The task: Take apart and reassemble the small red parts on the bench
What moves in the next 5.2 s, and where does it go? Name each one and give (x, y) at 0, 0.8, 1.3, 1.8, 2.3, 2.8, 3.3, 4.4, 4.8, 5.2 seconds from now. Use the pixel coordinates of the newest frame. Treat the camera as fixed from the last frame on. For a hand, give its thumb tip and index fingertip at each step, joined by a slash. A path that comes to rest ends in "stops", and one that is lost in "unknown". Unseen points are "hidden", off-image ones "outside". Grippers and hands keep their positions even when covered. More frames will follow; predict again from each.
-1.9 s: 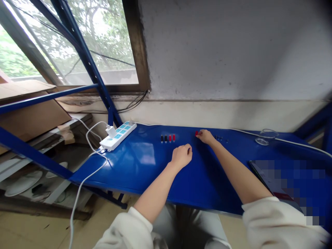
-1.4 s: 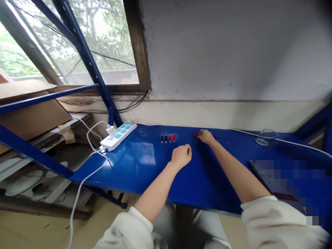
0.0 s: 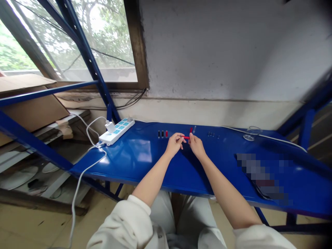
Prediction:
small red plastic part: (186, 138) (178, 136) (181, 138) (190, 136) (191, 131) stops
small red plastic part: (167, 134) (167, 134) (167, 134) (167, 134) (167, 134) (167, 134) (167, 134) (185, 136) (182, 135) (177, 134)
small clear plastic cap: hidden (183, 139) (183, 135) (188, 133) (192, 132) (195, 131) stops
left hand: (184, 137)/(184, 136) (175, 131)/(176, 137) (181, 134)/(182, 138) (179, 136)/(180, 136) (180, 140)/(182, 140) (181, 141)/(182, 141) (174, 139)/(170, 129) (182, 135)/(183, 134) (179, 132)/(180, 137) (173, 130)/(175, 135)
right hand: (191, 134)/(189, 142) (184, 141)/(185, 141) (182, 140)/(183, 141) (188, 137)/(189, 139) (191, 134)/(192, 135) (192, 135)/(194, 135) (194, 137)/(196, 136) (190, 133)/(189, 142) (188, 136)/(186, 138) (188, 136)/(185, 141)

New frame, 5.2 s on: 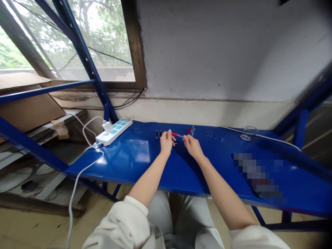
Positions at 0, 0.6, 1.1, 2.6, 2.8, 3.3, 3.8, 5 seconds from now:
small red plastic part: (174, 134) (180, 138) (180, 139) (188, 135) stops
small black plastic part: (160, 133) (160, 133) (160, 133) (160, 133) (160, 133) (163, 134) (165, 135) (177, 133)
small clear plastic cap: (181, 137) (182, 139) (182, 137) (193, 135) stops
left hand: (171, 130)/(173, 135) (179, 133)/(179, 139) (179, 134)/(180, 138) (179, 141)/(181, 139) (179, 141)/(181, 139) (166, 137)/(160, 127) (166, 136)/(168, 133) (175, 132)/(177, 132)
right hand: (185, 136)/(183, 141) (179, 142)/(179, 143) (179, 142)/(179, 143) (191, 137)/(193, 139) (191, 137)/(193, 138) (192, 140)/(196, 140) (186, 137)/(187, 139) (184, 136)/(183, 137)

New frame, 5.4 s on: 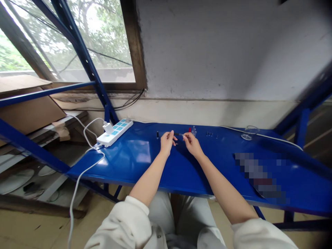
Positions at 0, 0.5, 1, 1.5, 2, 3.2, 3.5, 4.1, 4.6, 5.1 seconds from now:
small black plastic part: (176, 134) (177, 135) (175, 134) (181, 136) (188, 136) stops
small black plastic part: (158, 134) (158, 134) (158, 134) (158, 134) (158, 134) (158, 134) (158, 134) (175, 138) stops
small clear plastic cap: (182, 136) (181, 136) (180, 138) (196, 139) (195, 138) stops
left hand: (173, 131)/(175, 135) (178, 133)/(178, 136) (175, 132)/(175, 134) (182, 138)/(181, 139) (190, 139)/(189, 139) unknown
right hand: (184, 137)/(183, 137) (183, 138)/(182, 136) (184, 142)/(183, 140) (196, 141)/(196, 141) (194, 141)/(195, 141) (192, 144)/(195, 148) (183, 145)/(190, 152) (179, 139)/(179, 146) (180, 138)/(179, 143) (181, 139)/(179, 138)

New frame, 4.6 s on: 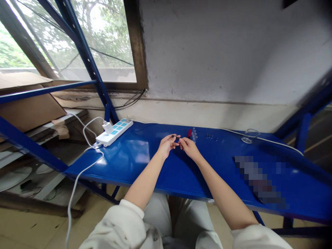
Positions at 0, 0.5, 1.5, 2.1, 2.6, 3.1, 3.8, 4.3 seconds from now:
small black plastic part: (177, 139) (176, 137) (175, 135) (184, 132) (181, 131) (189, 138) (189, 141) hidden
small clear plastic cap: hidden hidden hidden (188, 133) (199, 134) (200, 140) (196, 144) (196, 143)
left hand: (177, 137)/(176, 135) (175, 137)/(174, 135) (173, 135)/(173, 134) (183, 130)/(184, 130) (186, 131)/(182, 132) (191, 141)/(189, 142) (191, 144)/(189, 145) (190, 145)/(192, 139)
right hand: (180, 139)/(179, 144) (181, 140)/(179, 139) (181, 140)/(178, 137) (189, 135)/(187, 134) (204, 139)/(202, 139) (203, 143)/(202, 143) (197, 146)/(196, 146) (196, 146)/(196, 146)

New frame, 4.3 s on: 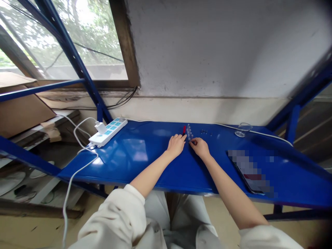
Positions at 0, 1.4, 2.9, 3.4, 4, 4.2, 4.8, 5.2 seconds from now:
small black plastic part: hidden (169, 132) (166, 135) (170, 136) (170, 137) (155, 134) (147, 134) (148, 134)
small clear plastic cap: (190, 140) (177, 139) (174, 137) (175, 138) (173, 138) hidden hidden hidden
left hand: (185, 141)/(187, 136) (171, 135)/(172, 130) (166, 131)/(166, 134) (172, 135)/(171, 136) (174, 139)/(174, 138) (159, 138)/(159, 137) (150, 138)/(148, 137) (151, 139)/(145, 133)
right hand: (191, 142)/(191, 142) (178, 142)/(179, 142) (178, 140)/(176, 139) (178, 140)/(176, 140) (175, 141)/(174, 140) (175, 142)/(174, 138) (184, 136)/(182, 133) (195, 139)/(196, 138)

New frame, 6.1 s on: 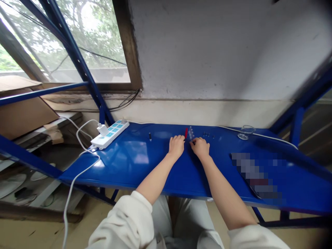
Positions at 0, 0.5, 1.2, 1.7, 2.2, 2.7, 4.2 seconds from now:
small black plastic part: (185, 138) (181, 137) (184, 139) (179, 141) (156, 134) (154, 136) (153, 136)
small clear plastic cap: (191, 139) (188, 141) (186, 140) (181, 143) hidden hidden hidden
left hand: (184, 141)/(186, 140) (181, 137)/(182, 136) (185, 141)/(185, 139) (178, 139)/(177, 138) (156, 133)/(155, 132) (153, 134)/(153, 133) (184, 141)/(187, 132)
right hand: (191, 142)/(193, 142) (188, 144)/(188, 145) (185, 143)/(186, 144) (181, 144)/(181, 144) (182, 144)/(181, 146) (182, 144)/(181, 146) (188, 144)/(189, 139)

